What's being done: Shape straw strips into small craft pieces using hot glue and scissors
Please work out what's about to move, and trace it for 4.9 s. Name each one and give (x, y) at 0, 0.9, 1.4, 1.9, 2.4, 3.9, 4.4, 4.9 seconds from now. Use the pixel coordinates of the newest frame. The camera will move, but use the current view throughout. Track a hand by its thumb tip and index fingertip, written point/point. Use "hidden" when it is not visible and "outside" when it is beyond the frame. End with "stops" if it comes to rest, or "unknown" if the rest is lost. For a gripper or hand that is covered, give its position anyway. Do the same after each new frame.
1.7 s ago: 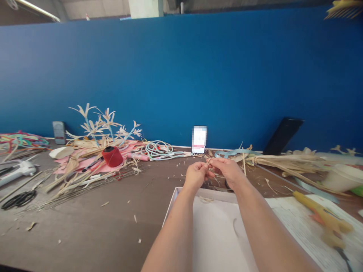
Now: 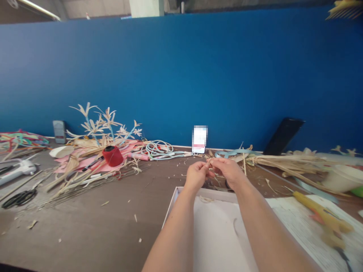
right hand: (210, 161)/(207, 161) (211, 160)/(208, 160) (212, 159)/(208, 160) (215, 157)/(211, 157) stops

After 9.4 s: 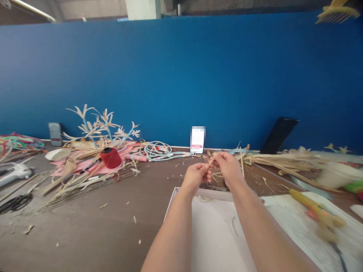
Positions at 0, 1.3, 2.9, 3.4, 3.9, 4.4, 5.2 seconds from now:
small straw craft piece: (210, 162) (209, 161) (205, 159) (199, 155) (200, 157) stops
yellow hot glue gun: (318, 211) (318, 211) (343, 195) (244, 137) (236, 159) (233, 161) (232, 162)
left hand: (212, 164)/(213, 168) (210, 165)/(211, 167) (206, 163)/(207, 163) (201, 159)/(202, 160) (201, 161)/(203, 161) (202, 162)/(205, 163) (202, 163)/(205, 164)
right hand: (214, 152)/(213, 157) (215, 150)/(212, 156) (334, 203)/(336, 199) (235, 149)/(238, 156) (230, 169)/(237, 181) (227, 169)/(233, 181) (227, 171)/(234, 183)

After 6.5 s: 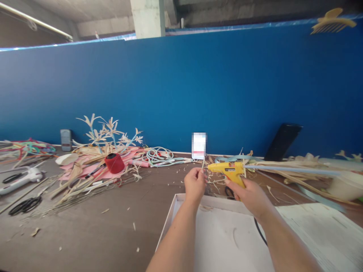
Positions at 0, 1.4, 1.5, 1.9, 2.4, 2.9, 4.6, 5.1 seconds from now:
yellow hot glue gun: (231, 171) (235, 168) (235, 168) (237, 167) (240, 167) (241, 166) hidden hidden
left hand: (203, 170)/(205, 171) (205, 171)/(208, 172) (205, 171)/(208, 172) (206, 172)/(209, 173) stops
right hand: (228, 180)/(235, 192) (229, 178)/(235, 191) (229, 177)/(235, 190) (233, 176)/(236, 187) (233, 175)/(238, 188) (234, 175)/(237, 185) unknown

